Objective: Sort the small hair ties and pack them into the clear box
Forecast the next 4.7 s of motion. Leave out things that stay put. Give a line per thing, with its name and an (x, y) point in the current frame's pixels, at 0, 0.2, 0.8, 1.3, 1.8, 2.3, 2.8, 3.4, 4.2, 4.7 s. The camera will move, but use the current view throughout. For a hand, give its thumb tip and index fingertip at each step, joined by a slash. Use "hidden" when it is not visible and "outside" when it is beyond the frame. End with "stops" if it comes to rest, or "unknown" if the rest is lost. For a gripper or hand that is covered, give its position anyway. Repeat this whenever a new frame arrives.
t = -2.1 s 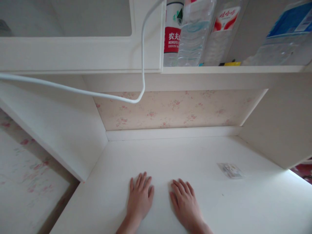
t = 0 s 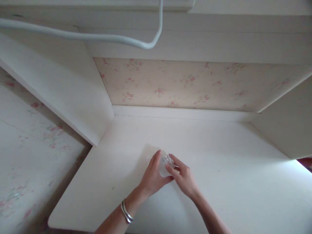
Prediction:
clear plastic box tray: (165, 162) (159, 169) (164, 172) (150, 154) (145, 142) (148, 156) (156, 169) (158, 181) (161, 188) (160, 190)
clear plastic box cover: (167, 161) (161, 167) (167, 172) (181, 167) (182, 170) (172, 164) (161, 166) (163, 180) (164, 188) (162, 189)
bunch of small colored hair ties: hidden hidden hidden (148, 154) (147, 142) stops
left hand: (171, 176)/(160, 151) (164, 177)/(160, 159) (171, 181)/(165, 163) (155, 159)/(149, 145) (139, 146)/(145, 134) (154, 160)/(146, 145) (164, 180)/(155, 161) (154, 173)/(157, 171) (157, 175)/(159, 173) (157, 175)/(161, 175)
right hand: (170, 165)/(170, 155) (163, 173)/(162, 162) (172, 173)/(167, 164) (184, 172)/(178, 165) (186, 175)/(180, 169) (171, 172)/(173, 160) (158, 179)/(164, 160) (168, 174)/(165, 166) (169, 173)/(166, 177) (168, 184)/(165, 178)

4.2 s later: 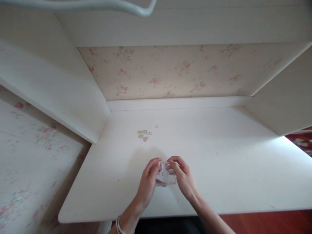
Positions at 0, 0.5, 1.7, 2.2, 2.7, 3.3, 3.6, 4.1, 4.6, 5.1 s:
clear plastic box tray: (165, 174) (165, 177) (209, 137) (214, 135) (216, 137) stops
clear plastic box cover: (168, 174) (166, 176) (209, 136) (214, 135) (216, 137) stops
bunch of small colored hair ties: (144, 135) (144, 135) (144, 135) (144, 135) (144, 135) (151, 137) (155, 138) (161, 140) (165, 138) (163, 140)
left hand: (160, 163)/(162, 161) (160, 163)/(164, 164) (162, 168)/(165, 170) (163, 167)/(166, 170) (157, 152)/(159, 151) (159, 132)/(157, 126) (168, 136)/(168, 133) (158, 143)/(159, 133) (166, 140)/(165, 139) (159, 135)/(160, 135)
right hand: (171, 160)/(169, 164) (171, 170)/(168, 165) (214, 139)/(217, 139) (219, 139)/(221, 138) unknown

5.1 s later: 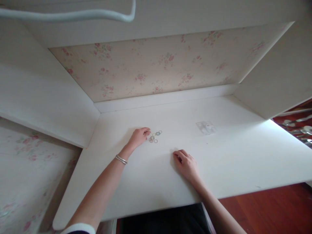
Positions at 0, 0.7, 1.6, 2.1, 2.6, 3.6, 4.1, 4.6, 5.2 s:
left hand: (149, 133)/(151, 132) (147, 134)/(148, 133) (143, 144)/(144, 141) (147, 145)/(149, 141) (154, 148)/(153, 140) (149, 143)/(151, 141) (147, 144)/(149, 141) (147, 144)/(149, 143) (148, 144)/(149, 145)
right hand: (176, 156)/(173, 155) (172, 153)/(170, 151) (154, 134)/(152, 134) (168, 131)/(164, 129) (161, 146)/(157, 142) (162, 138)/(159, 133) (162, 145)/(158, 140) (167, 164)/(163, 162) (167, 163)/(162, 162)

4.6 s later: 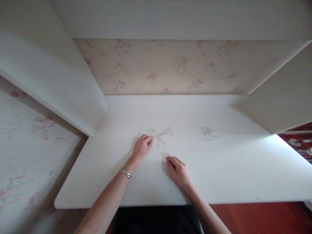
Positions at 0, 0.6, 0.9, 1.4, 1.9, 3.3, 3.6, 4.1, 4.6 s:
small pink hair tie: hidden (151, 139) (152, 153) stops
small reddish hair tie: (158, 145) (158, 145) (158, 145) (157, 145) (151, 152) stops
small pale pink hair tie: hidden hidden (153, 137) (153, 137) (153, 137) (153, 137) (152, 144) (152, 152) (153, 152)
left hand: (152, 141)/(153, 139) (152, 140)/(153, 141) (152, 152)/(153, 154) (144, 146)/(146, 148) (144, 146)/(146, 149) (153, 140)/(154, 141) (152, 144)/(153, 145) (152, 153)/(153, 153) (152, 153)/(153, 153)
right hand: (169, 162)/(165, 160) (169, 161)/(165, 159) (168, 160)/(164, 159) (159, 150)/(157, 147) (154, 153)/(152, 154) (173, 154)/(169, 154) stops

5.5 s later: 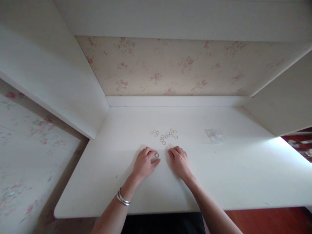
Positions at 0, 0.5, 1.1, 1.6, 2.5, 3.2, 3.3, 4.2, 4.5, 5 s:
small pink hair tie: (168, 149) (159, 155) (157, 155) stops
small green hair tie: (176, 137) (176, 137) (176, 137) (176, 137) (175, 139) (163, 155) stops
left hand: (159, 160)/(158, 154) (158, 157)/(158, 154) (150, 158)/(156, 151) (149, 155)/(154, 153) (150, 154)/(154, 154) (150, 154)/(154, 153) (150, 153)/(154, 153) (163, 135)/(164, 135) stops
right hand: (171, 152)/(168, 152) (162, 157)/(159, 157) (162, 155)/(159, 156) (166, 146)/(164, 144) (177, 141)/(175, 139) (165, 156)/(162, 156) (165, 156)/(162, 157) (183, 159)/(179, 159) stops

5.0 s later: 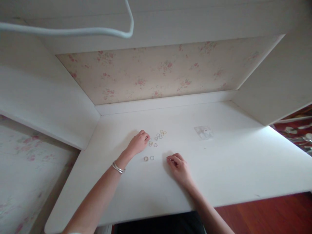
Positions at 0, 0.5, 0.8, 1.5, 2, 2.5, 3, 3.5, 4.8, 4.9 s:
small green hair tie: (149, 140) (152, 157) stops
small green hair tie: (160, 137) (160, 137) (160, 137) (160, 138) (161, 146) (151, 159) stops
small green hair tie: hidden hidden hidden hidden (157, 135) (157, 135) (157, 135) (157, 135) (152, 157) (152, 157)
left hand: (149, 138)/(150, 140) (152, 154)/(152, 157) (152, 155)/(152, 158) (135, 157)/(136, 158) (134, 157)/(136, 158) (134, 157)/(136, 158) (134, 157)/(136, 158) (152, 139)/(154, 140) (151, 156)/(151, 158) (151, 156)/(151, 158)
right hand: (169, 159)/(166, 161) (169, 159)/(166, 161) (169, 159)/(166, 161) (163, 144)/(161, 140) (162, 147)/(161, 148) (153, 161)/(151, 162) (154, 161)/(151, 161) (165, 162)/(162, 163) stops

